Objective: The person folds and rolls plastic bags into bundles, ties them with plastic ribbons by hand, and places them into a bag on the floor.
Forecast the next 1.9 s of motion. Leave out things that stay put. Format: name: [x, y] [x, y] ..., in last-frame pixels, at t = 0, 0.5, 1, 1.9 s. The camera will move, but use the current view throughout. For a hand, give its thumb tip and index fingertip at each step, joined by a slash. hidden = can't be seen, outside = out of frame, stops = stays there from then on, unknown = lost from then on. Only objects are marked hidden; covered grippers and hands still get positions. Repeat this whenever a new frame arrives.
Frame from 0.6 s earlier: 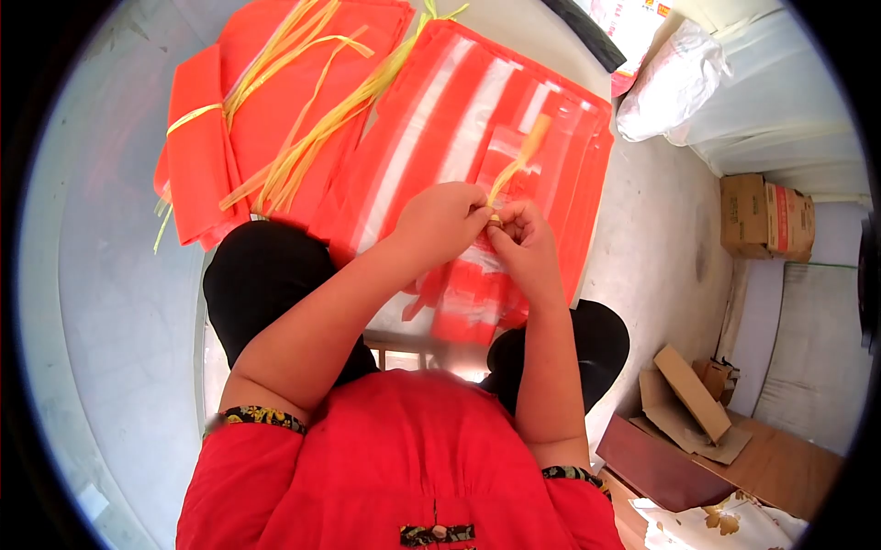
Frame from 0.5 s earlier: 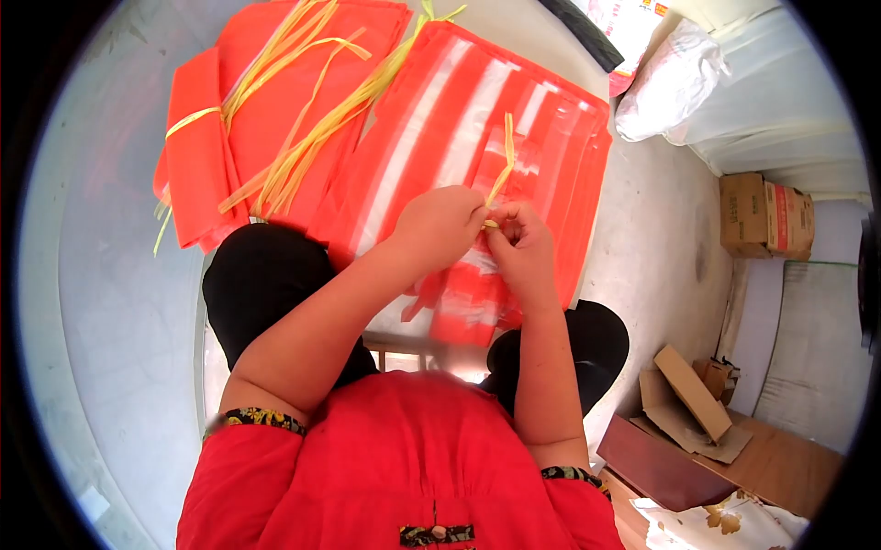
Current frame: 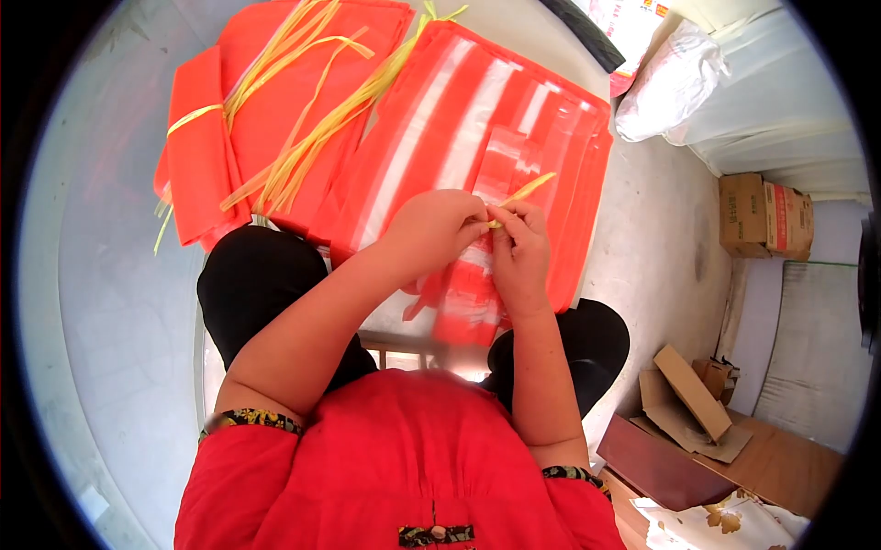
left hand: [479, 227]/[474, 224] [483, 219]/[473, 220] [484, 219]/[473, 219] [461, 200]/[451, 197]
right hand: [497, 224]/[492, 204] [496, 228]/[506, 205] [499, 225]/[506, 198] [513, 249]/[521, 220]

